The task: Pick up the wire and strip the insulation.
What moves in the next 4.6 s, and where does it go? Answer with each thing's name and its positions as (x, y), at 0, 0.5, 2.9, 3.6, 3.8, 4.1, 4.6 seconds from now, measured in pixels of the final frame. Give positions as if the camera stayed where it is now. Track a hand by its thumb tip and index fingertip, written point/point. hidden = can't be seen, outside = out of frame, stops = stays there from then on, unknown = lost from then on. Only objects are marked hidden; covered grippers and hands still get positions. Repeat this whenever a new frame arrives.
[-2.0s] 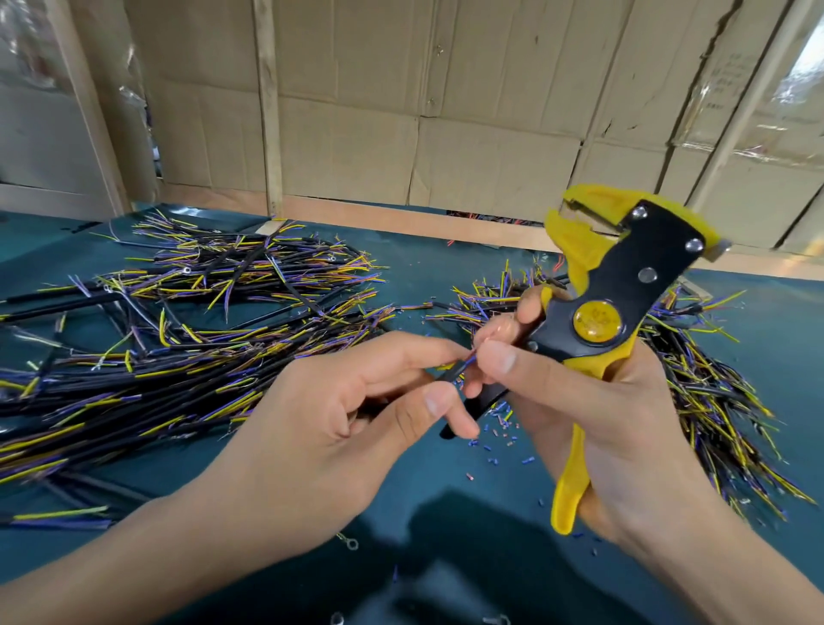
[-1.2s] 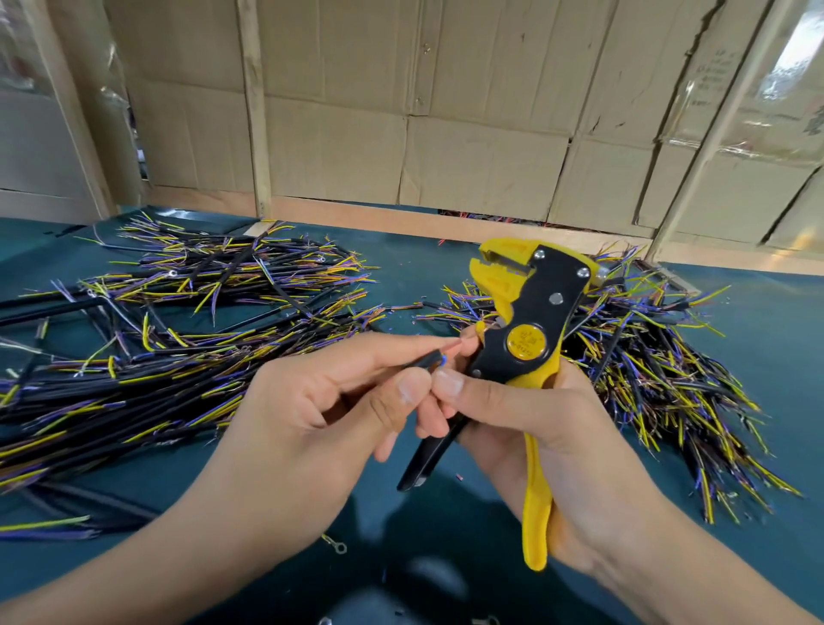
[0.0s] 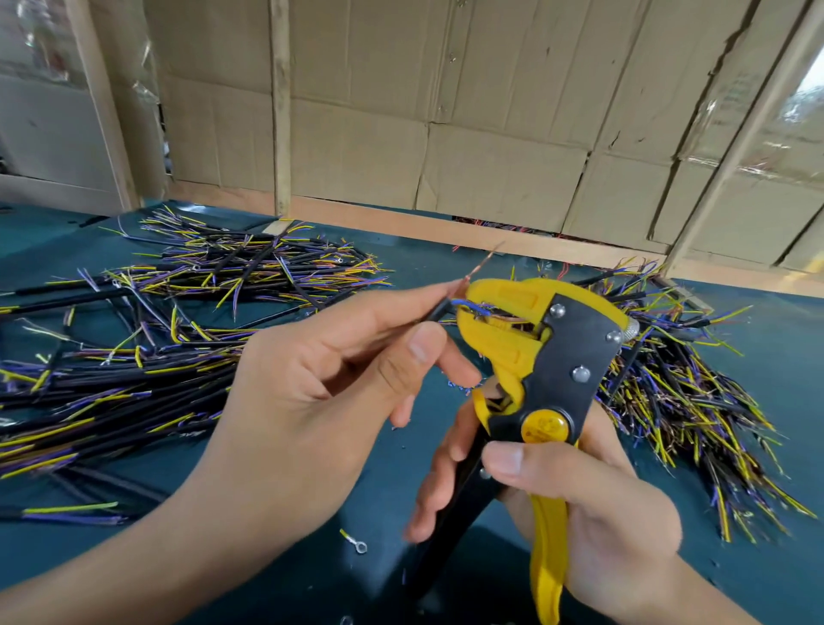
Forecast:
yellow and black wire stripper: hidden hidden (649, 344) (587, 364) (588, 366) (577, 365) (520, 392)
short black three-core cable: hidden hidden (310, 348) (365, 363) (389, 399) (385, 406) (344, 359)

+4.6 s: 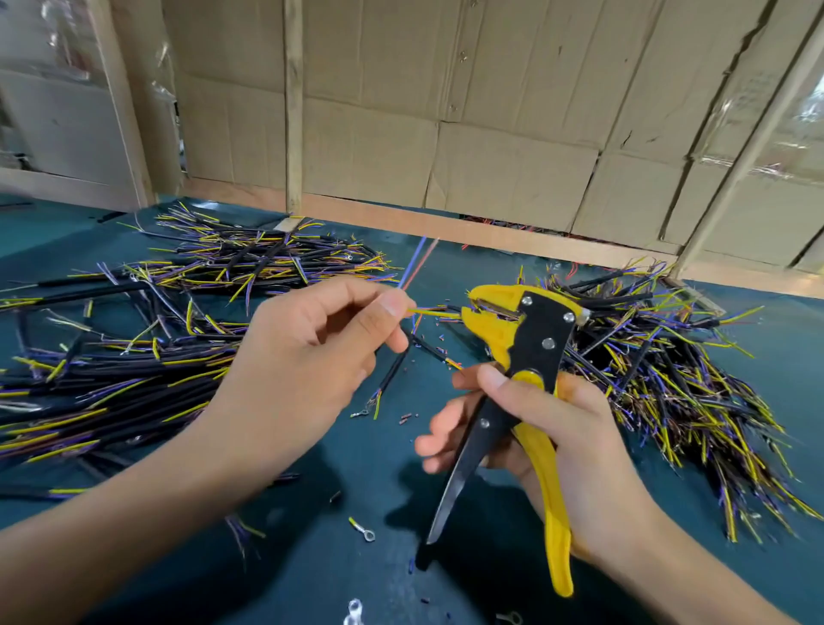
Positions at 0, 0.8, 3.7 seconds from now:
yellow and black wire stripper: (525, 387) (579, 367) hidden
short black three-core cable: (354, 350) (370, 405) hidden
left hand: (398, 299)/(417, 323) (444, 381)/(446, 389) unknown
right hand: (472, 383)/(452, 399) (491, 377)/(495, 339) unknown

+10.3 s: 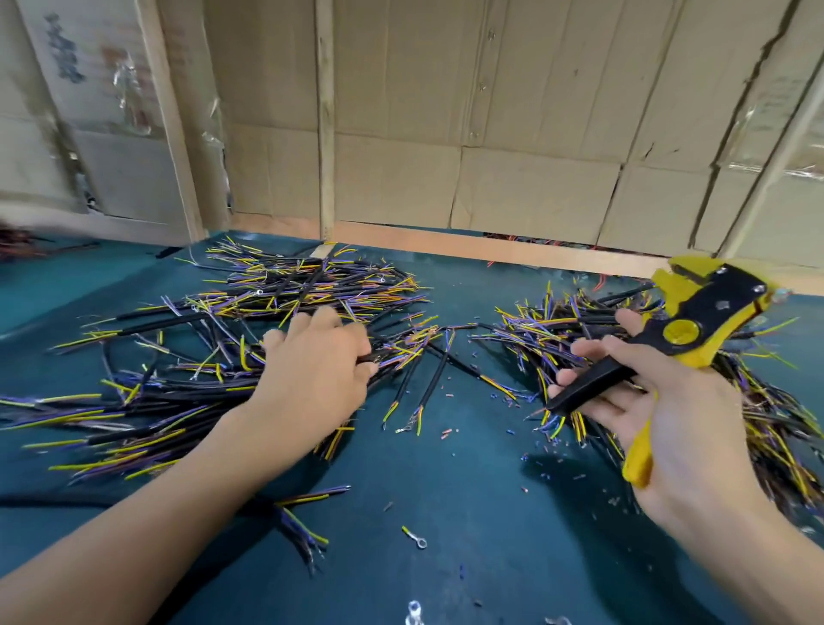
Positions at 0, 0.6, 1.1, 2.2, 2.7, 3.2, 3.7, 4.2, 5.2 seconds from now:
yellow and black wire stripper: (680, 334) (624, 344) (600, 358) (561, 378) (569, 372) (580, 369) (640, 346) (665, 334) (645, 335)
short black three-core cable: (360, 360) (383, 332) (366, 300) hidden hidden hidden hidden hidden hidden
short black cable with ring terminal: hidden hidden hidden hidden (350, 364) (376, 338) (446, 427) (473, 421) (461, 342)
left hand: (375, 356)/(364, 347) (377, 335)/(439, 309) (379, 293)/(400, 280) (328, 313)/(326, 293) (374, 372)/(368, 358) (419, 321)/(416, 316) (493, 392)/(496, 355) (481, 432)/(482, 443) (476, 383)/(495, 377)
right hand: (610, 344)/(616, 312) (560, 373)/(549, 348) (540, 386)/(532, 364) (494, 417)/(491, 394) (500, 411)/(498, 388) (513, 405)/(507, 383) (543, 389)/(553, 357) (569, 356)/(581, 338) (557, 359)/(561, 339)

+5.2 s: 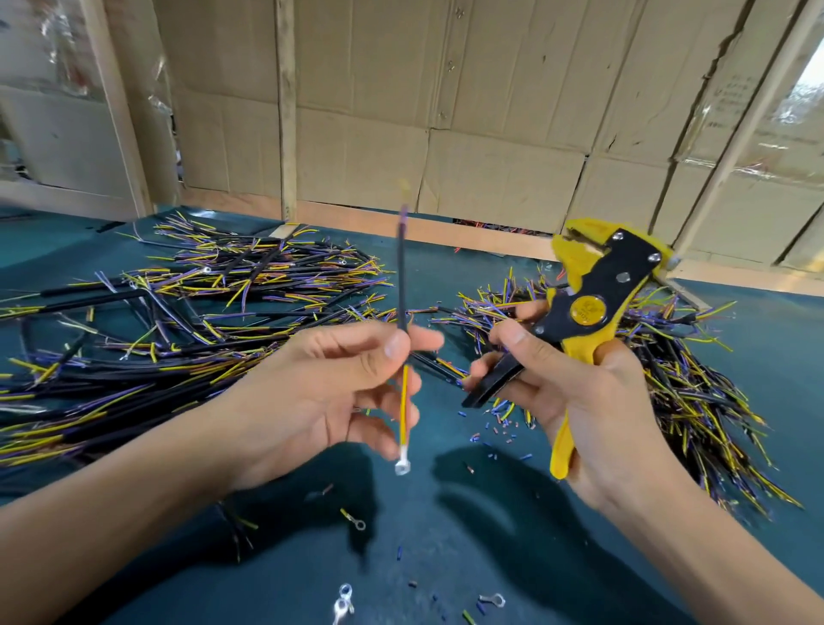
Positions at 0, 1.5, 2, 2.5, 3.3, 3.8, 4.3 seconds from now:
yellow and black wire stripper: (587, 312) (505, 365) (501, 365) (502, 363) (548, 339) (607, 307) (616, 316)
short black three-core cable: hidden hidden hidden (315, 281) (403, 365) (398, 382) (421, 321)
short black cable with ring terminal: hidden hidden hidden (293, 311) (384, 423) (402, 486) (402, 486)
left hand: (414, 357)/(438, 353) (313, 352)/(288, 324) (303, 342)/(281, 330) (324, 276)/(313, 286) (400, 369)/(395, 393) (400, 388)/(394, 416) (408, 367)/(427, 384)
right hand: (501, 336)/(508, 317) (435, 395)/(442, 383) (434, 387)/(437, 386) (440, 386)/(439, 386) (467, 365)/(482, 352) (516, 338)/(524, 313) (527, 320)/(544, 320)

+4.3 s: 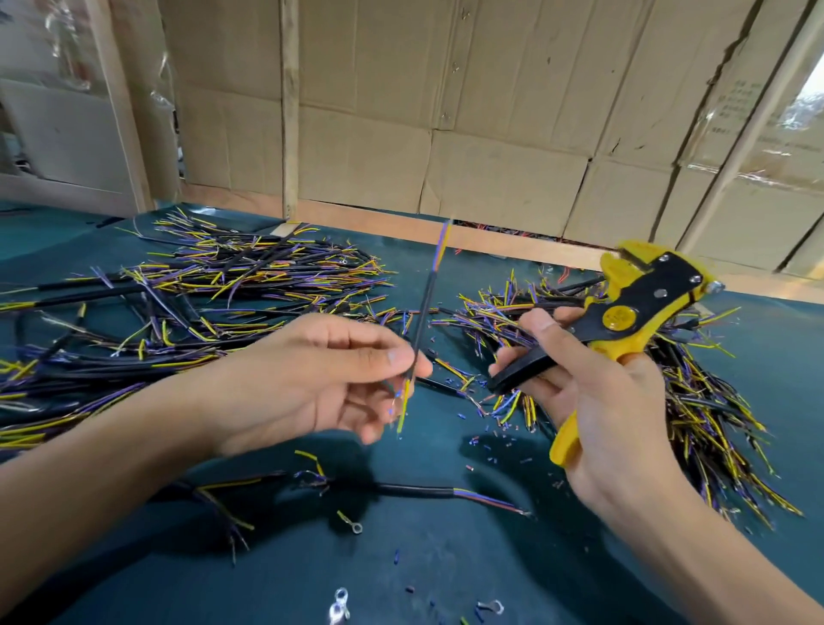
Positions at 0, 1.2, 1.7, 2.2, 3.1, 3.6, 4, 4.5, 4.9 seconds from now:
yellow and black wire stripper: (619, 320) (447, 418) (474, 392) (504, 363) (513, 352) (521, 348) (519, 347) (519, 350) (502, 363)
short black cable with ring terminal: (399, 490) (402, 437) (431, 366) (403, 349) hidden hidden hidden hidden hidden
short black three-core cable: hidden hidden hidden hidden (300, 343) (303, 308) (355, 310) (392, 300) (397, 294)
left hand: (409, 368)/(427, 385) (333, 297)/(346, 306) (379, 296)/(399, 279) (350, 281)/(351, 289) (326, 378)/(284, 366) (320, 295)/(318, 322) (373, 313)/(365, 320) (407, 321)/(405, 304) (421, 350)/(429, 281)
right hand: (529, 323)/(547, 323) (459, 446)/(454, 425) unknown

